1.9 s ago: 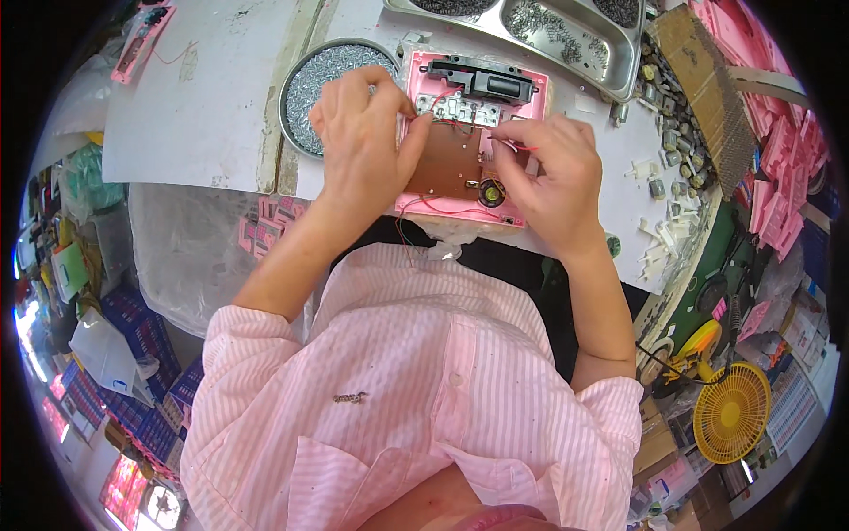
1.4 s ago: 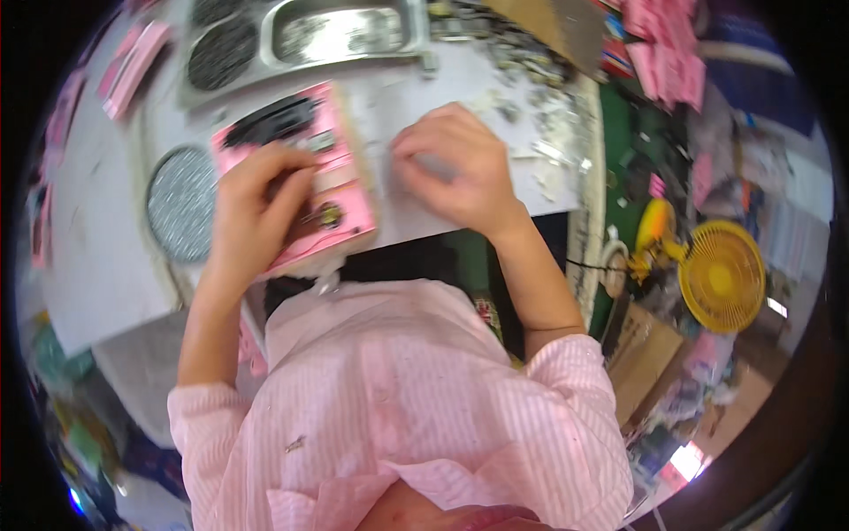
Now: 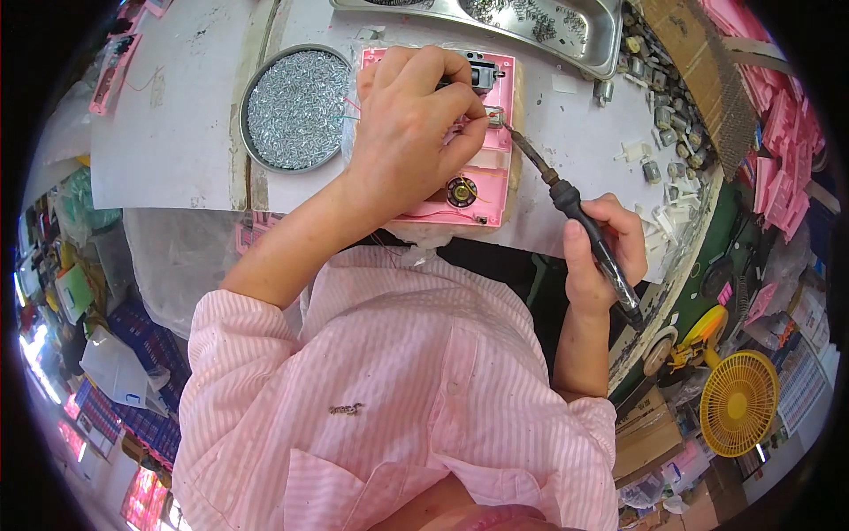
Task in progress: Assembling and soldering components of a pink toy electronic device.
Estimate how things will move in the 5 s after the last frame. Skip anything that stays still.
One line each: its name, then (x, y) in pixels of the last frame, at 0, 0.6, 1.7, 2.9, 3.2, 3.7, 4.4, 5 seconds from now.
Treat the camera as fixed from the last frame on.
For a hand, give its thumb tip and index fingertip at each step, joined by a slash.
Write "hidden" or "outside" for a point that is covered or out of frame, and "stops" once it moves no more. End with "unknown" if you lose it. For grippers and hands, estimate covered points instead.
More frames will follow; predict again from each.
black soldering iron: (581, 226) (577, 223) (587, 222) (576, 216) (584, 215) (609, 220) (528, 102) (495, 82)
left hand: (477, 126)/(471, 112) (478, 124)/(470, 112) (481, 122)/(476, 115) (486, 123)/(483, 114) (484, 123)/(484, 116) (472, 136)/(464, 101) (454, 115)/(449, 108) (445, 116)/(441, 112)
right hand: (565, 222)/(587, 204) (559, 221)/(582, 203) (571, 223)/(597, 210) (558, 212)/(583, 200) (567, 213)/(592, 201) (590, 219)/(616, 208) (495, 122)/(524, 65) (468, 102)/(490, 45)

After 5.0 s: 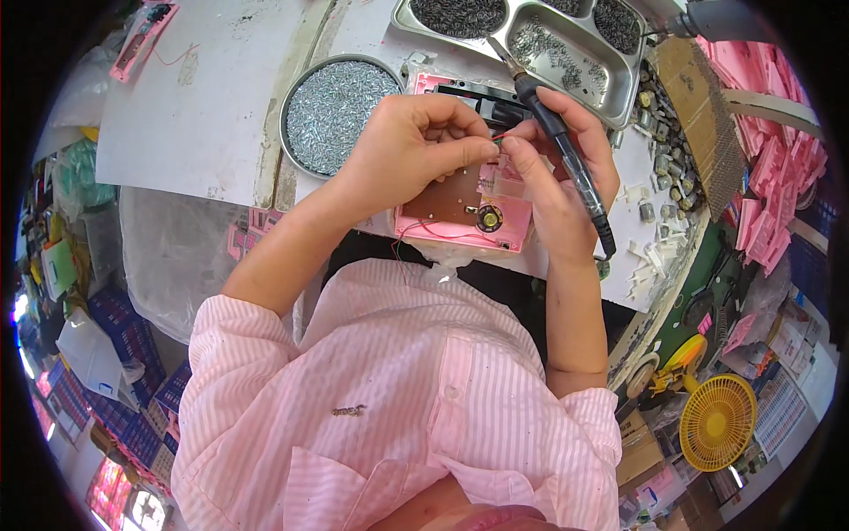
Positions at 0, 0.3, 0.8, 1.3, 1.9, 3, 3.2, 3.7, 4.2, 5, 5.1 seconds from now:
black soldering iron: (557, 135) (583, 164) (586, 215) (574, 216) (574, 220) (573, 211) (574, 211) (573, 208) (584, 216) (626, 250) (629, 251)
left hand: (485, 149)/(480, 144) (481, 137)/(474, 133) (472, 134)/(461, 125) (469, 132)/(461, 130) (471, 133)/(461, 129) (477, 129)/(463, 121) (477, 128)/(466, 124) (477, 126)/(469, 116) (477, 126)/(465, 119) (491, 180)/(495, 155) (493, 233)/(512, 209)
right hand: (509, 140)/(536, 93) (532, 160)/(565, 123) (565, 215)/(588, 195) (551, 215)/(567, 197) (551, 220)/(563, 201) (557, 211)/(563, 190) (558, 213)/(566, 192) (557, 206)/(562, 184) (567, 216)/(577, 193) (608, 251)/(626, 234) (612, 250)/(632, 234)

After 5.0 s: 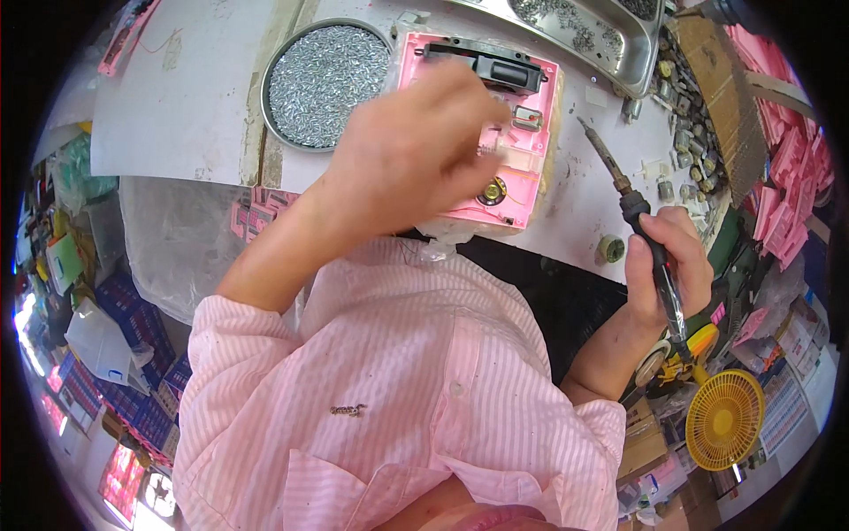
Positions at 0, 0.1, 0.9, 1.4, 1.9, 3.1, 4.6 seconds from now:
black soldering iron: (646, 232) (651, 235) (649, 244) (601, 265) (601, 257) (625, 266) (747, 325)
left hand: (492, 146)/(496, 118) (496, 207)/(517, 180) (499, 172)/(502, 160) (486, 172)/(491, 165) (486, 174)/(492, 167) (470, 193)/(491, 182) (476, 184)/(503, 167)
right hand: (625, 232)/(647, 214) (630, 232)/(654, 215) (625, 243)/(647, 225) (578, 272)/(588, 250) (585, 263)/(594, 241) (611, 273)/(620, 249) (495, 207)/(512, 174)

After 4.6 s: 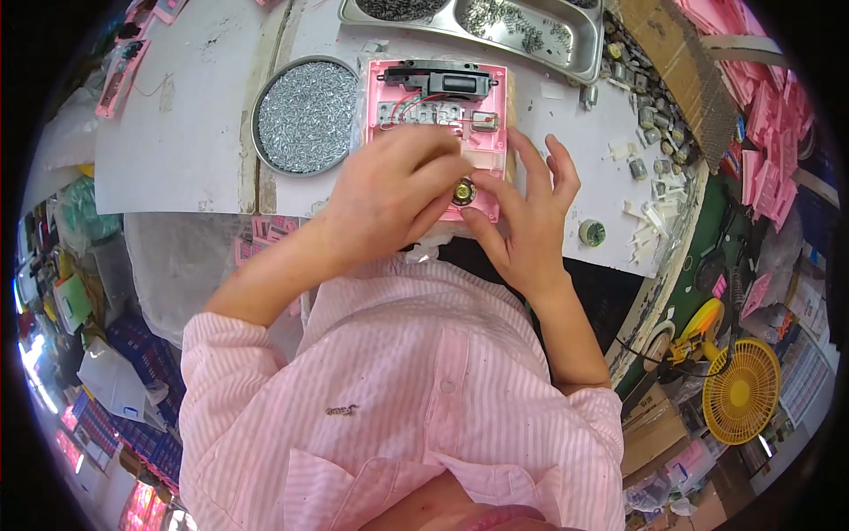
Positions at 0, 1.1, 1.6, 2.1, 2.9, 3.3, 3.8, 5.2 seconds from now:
pink plastic back cover: hidden hidden hidden hidden hidden (715, 137) (440, 96) (427, 137)
left hand: (445, 189)/(466, 169) (427, 129)/(424, 115) (415, 108)/(417, 87) (447, 155)/(464, 128) (397, 200)/(453, 145) (484, 215)/(509, 96) (398, 118)/(393, 52) (320, 114)/(313, 107)
right hand: (469, 208)/(479, 176) (504, 123)/(510, 120) (510, 128)/(515, 127) (491, 123)/(503, 128) (776, 209)/(782, 214) (733, 254)/(738, 216) (531, 180)/(559, 120) unknown

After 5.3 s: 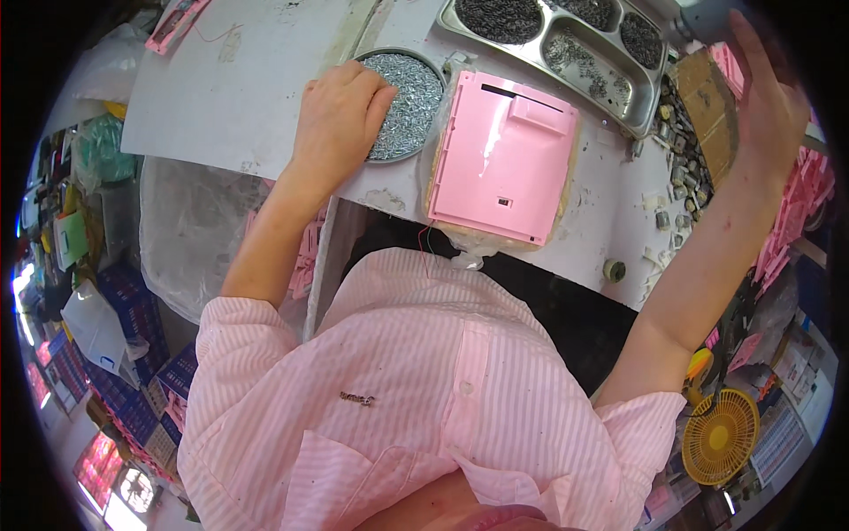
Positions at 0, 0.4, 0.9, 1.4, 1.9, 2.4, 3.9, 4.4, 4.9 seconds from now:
gray electric screwdriver: (716, 21) (728, 248) (718, 258) (691, 310) (687, 317) (711, 326) (731, 224) (733, 238) (742, 215)
left hand: (392, 97)/(383, 95) (496, 202)/(501, 190) (455, 154)/(456, 136) (402, 106)/(392, 103) (528, 243)/(527, 237) (540, 234)/(546, 228) (395, 75)/(389, 74) (533, 196)/(535, 177) (522, 153)/(521, 140)

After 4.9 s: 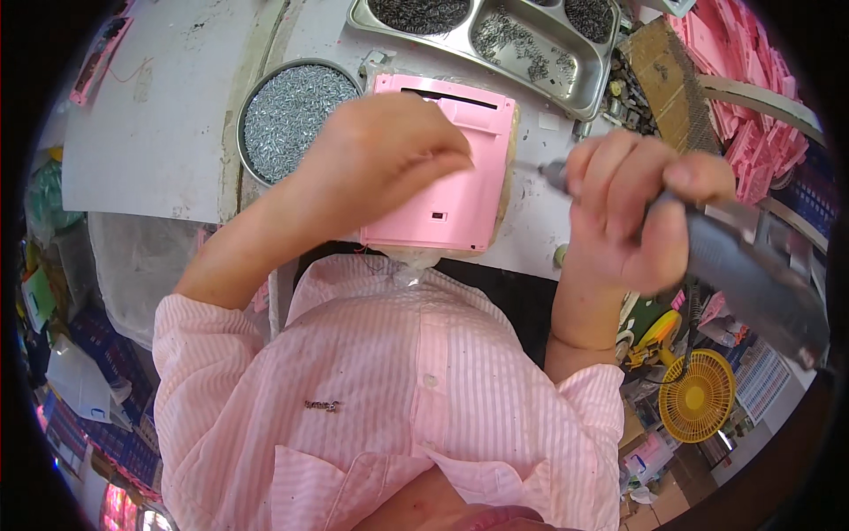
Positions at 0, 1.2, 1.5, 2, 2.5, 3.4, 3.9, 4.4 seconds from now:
gray electric screwdriver: (710, 250) (533, 58) outside outside (502, 50) (458, 53) (453, 186) (450, 327)
left hand: (454, 165)/(453, 151) (398, 163)/(388, 144) (327, 114)/(329, 103) (361, 124)/(360, 76) (371, 136)/(365, 95) (335, 125)/(325, 107) (377, 166)/(373, 156) (290, 221)/(299, 171)
right hand: (668, 217)/(686, 159) (483, 124)/(456, 22) outside (384, 16)/outside (405, 90)/(429, 20) (330, 86)/(366, 40) (388, 164)/(365, 84) (359, 303)/(372, 260)

